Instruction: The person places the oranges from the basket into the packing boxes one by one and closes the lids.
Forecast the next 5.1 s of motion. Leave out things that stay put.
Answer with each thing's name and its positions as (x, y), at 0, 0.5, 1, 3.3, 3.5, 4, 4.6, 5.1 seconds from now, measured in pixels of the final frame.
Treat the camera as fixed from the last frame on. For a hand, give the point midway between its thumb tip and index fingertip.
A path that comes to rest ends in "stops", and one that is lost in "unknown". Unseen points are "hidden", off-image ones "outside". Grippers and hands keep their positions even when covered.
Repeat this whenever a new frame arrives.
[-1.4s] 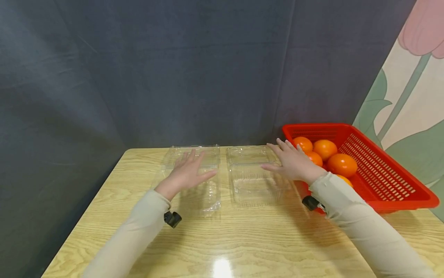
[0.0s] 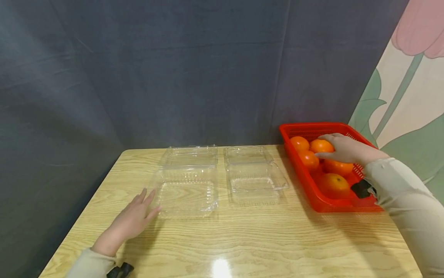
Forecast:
right hand: (321, 148) (314, 152) (307, 152) (308, 161) (308, 161) (309, 157) (309, 152) unknown

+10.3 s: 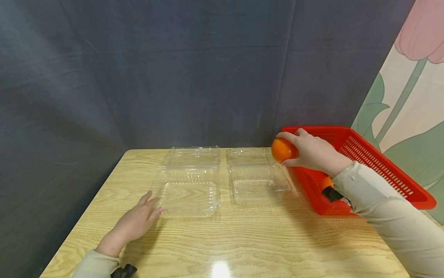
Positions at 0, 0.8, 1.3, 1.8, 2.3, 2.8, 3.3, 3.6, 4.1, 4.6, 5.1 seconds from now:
orange: (284, 150) (275, 156) (269, 160) (264, 163) (259, 166) (253, 168) (246, 171) (243, 174) (236, 177) (228, 181) (219, 183)
right hand: (285, 152) (275, 157) (270, 161) (265, 165) (259, 168) (254, 171) (247, 174) (243, 175) (236, 180) (227, 184) (218, 186)

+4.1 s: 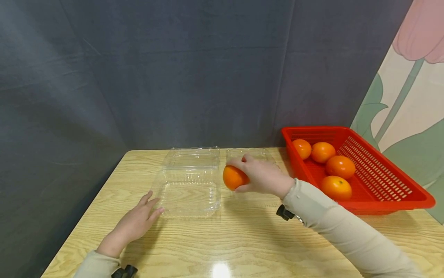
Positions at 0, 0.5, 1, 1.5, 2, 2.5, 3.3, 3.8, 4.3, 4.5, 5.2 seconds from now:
orange: (236, 177) (228, 181) (219, 183) (214, 185) (210, 186) (206, 188) (203, 192) (203, 194) stops
right hand: (236, 180) (227, 184) (218, 186) (214, 187) (210, 187) (205, 189) (203, 193) stops

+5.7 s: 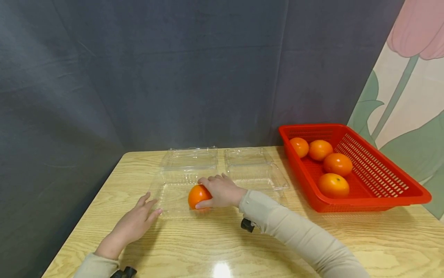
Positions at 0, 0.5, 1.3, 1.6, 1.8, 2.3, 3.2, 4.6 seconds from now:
right hand: (202, 195) (202, 193) (209, 188) (214, 185) (217, 184) (230, 176) (255, 159) (312, 140)

